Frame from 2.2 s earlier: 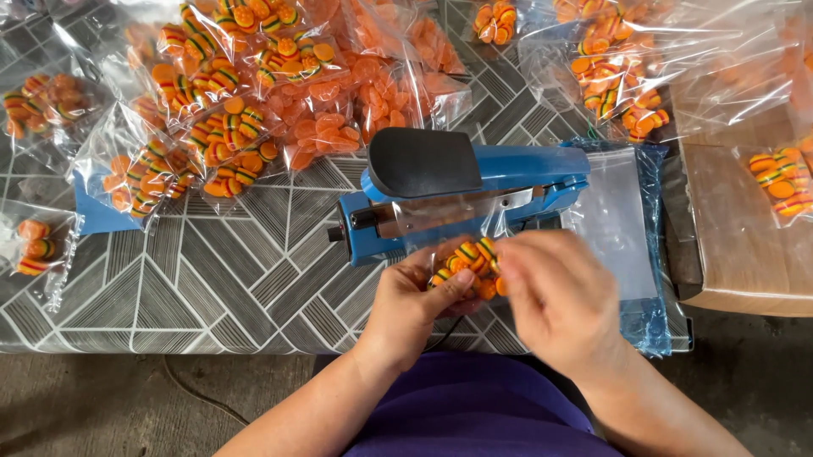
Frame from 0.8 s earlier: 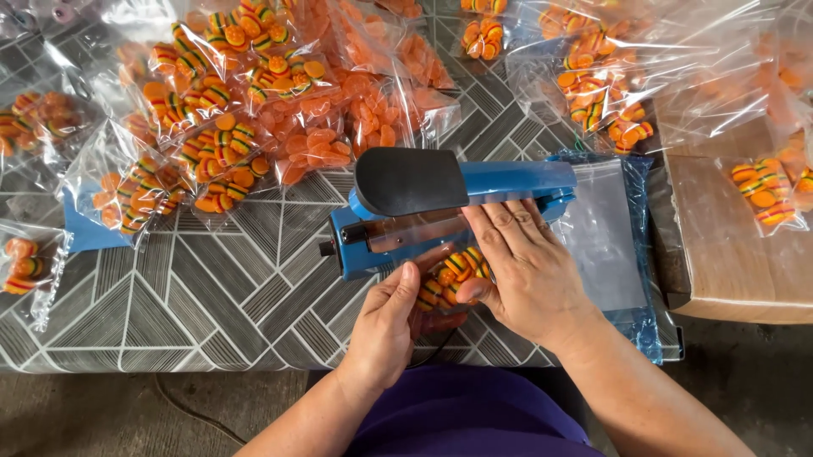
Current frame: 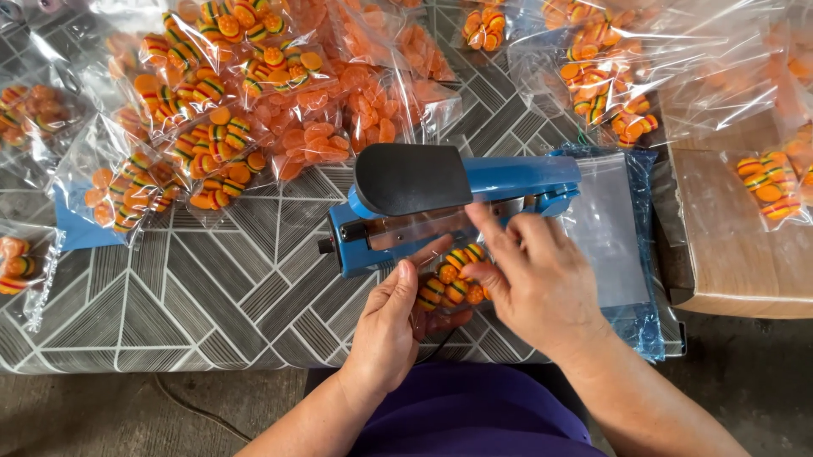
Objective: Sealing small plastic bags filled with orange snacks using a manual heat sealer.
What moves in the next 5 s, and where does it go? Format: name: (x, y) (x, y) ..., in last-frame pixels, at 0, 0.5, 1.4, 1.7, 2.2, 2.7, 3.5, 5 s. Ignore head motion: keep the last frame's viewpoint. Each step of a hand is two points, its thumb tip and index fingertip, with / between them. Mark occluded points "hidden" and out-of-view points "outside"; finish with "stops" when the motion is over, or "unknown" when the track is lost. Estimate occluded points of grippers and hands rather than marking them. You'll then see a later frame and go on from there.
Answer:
small clear bag of burger gummies: (450, 270) (459, 273) (468, 280) (459, 285) (460, 277) (455, 275) (451, 305) (458, 275)
left hand: (407, 262)/(448, 241) (426, 274)/(451, 241) (438, 290)/(457, 251) (422, 273)/(461, 243) (451, 298)/(466, 285) (495, 323)/(437, 246) (392, 296)/(408, 251) (466, 305)/(465, 266)
right hand: (465, 264)/(473, 209) (476, 260)/(496, 195) (506, 225)/(495, 221) (491, 224)/(473, 232) (507, 244)/(491, 262) (504, 264)/(500, 279) (492, 241)/(477, 275) (426, 108)/(415, 85)

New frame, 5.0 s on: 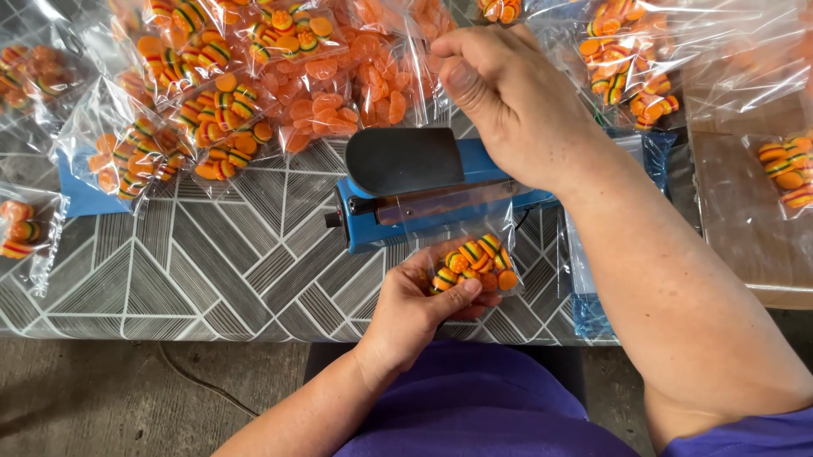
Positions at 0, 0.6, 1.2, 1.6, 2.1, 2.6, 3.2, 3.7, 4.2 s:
right hand: (450, 71)/(435, 50) (418, 103)/(423, 62) (406, 108)/(409, 88) (406, 108)/(411, 88) (407, 109)/(412, 89) (411, 110)/(416, 95) (416, 102)/(421, 97) (509, 79)/(507, 51) (495, 245)/(464, 183)

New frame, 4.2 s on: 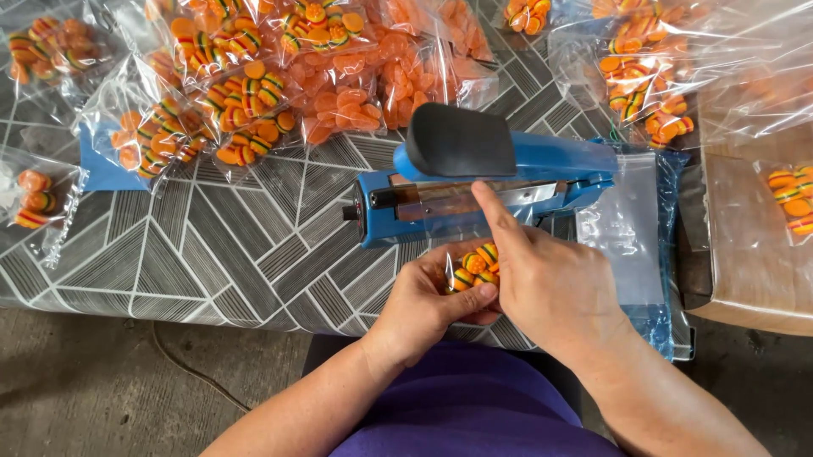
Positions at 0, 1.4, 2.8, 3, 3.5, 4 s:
small clear bag of burger gummies: (471, 258) (451, 265) (487, 259) stops
left hand: (493, 291)/(494, 248) (493, 302)/(483, 275) (495, 294)/(496, 247) (497, 294)/(496, 247) (500, 297)/(481, 259) (407, 159)/(412, 126)
right hand: (509, 249)/(483, 186) (466, 252)/(426, 185) (569, 236)/(546, 177) (555, 248)/(528, 179) (524, 257)/(492, 237) (517, 261)/(495, 251)

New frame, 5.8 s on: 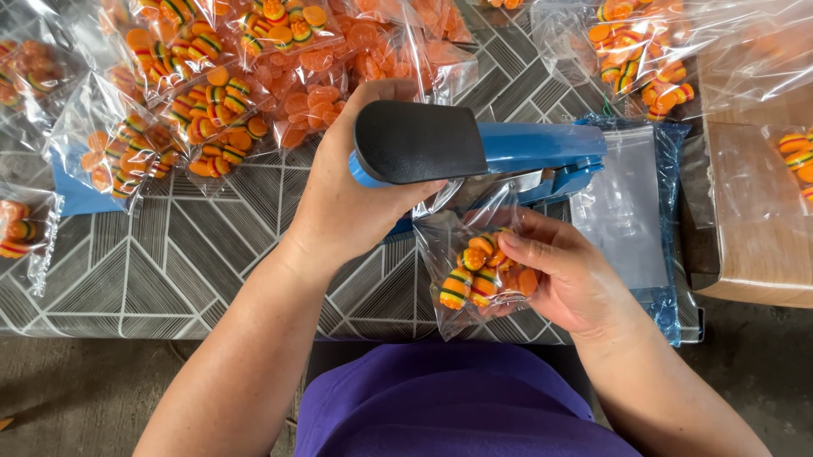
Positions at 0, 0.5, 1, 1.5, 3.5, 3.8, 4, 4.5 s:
small clear bag of burger gummies: (478, 261) (479, 260) (478, 258) (454, 265) hidden hidden outside outside
left hand: (445, 180)/(418, 93) (462, 172)/(421, 89) (451, 165)/(429, 107) (407, 219)/(369, 162) unknown
right hand: (503, 242)/(485, 235) (503, 236)/(480, 221) (504, 234)/(474, 211) (472, 280)/(451, 267) (736, 222)/(735, 215) outside outside outside

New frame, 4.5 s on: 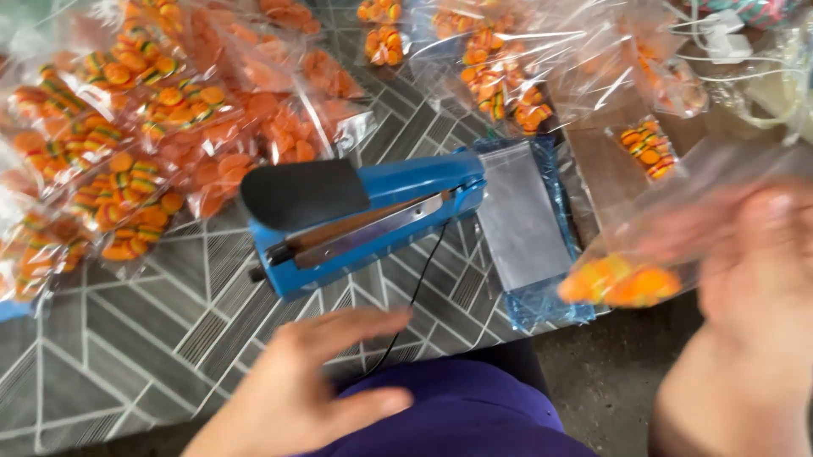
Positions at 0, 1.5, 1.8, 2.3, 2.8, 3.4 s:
small clear bag of burger gummies: (648, 254) (283, 339) (145, 355) (355, 319) (366, 287) (362, 287)
left hand: (398, 408)/(401, 323) (256, 391)/(304, 349) (84, 424)/(96, 338) (311, 307)/(340, 263) (377, 293)/(382, 263) (327, 270)/(368, 249)
right hand: (768, 197)/(725, 194) (399, 294)/(391, 239) (337, 382)/(325, 375) (395, 264)/(387, 287) (401, 230)/(393, 244) (408, 236)/(403, 232)

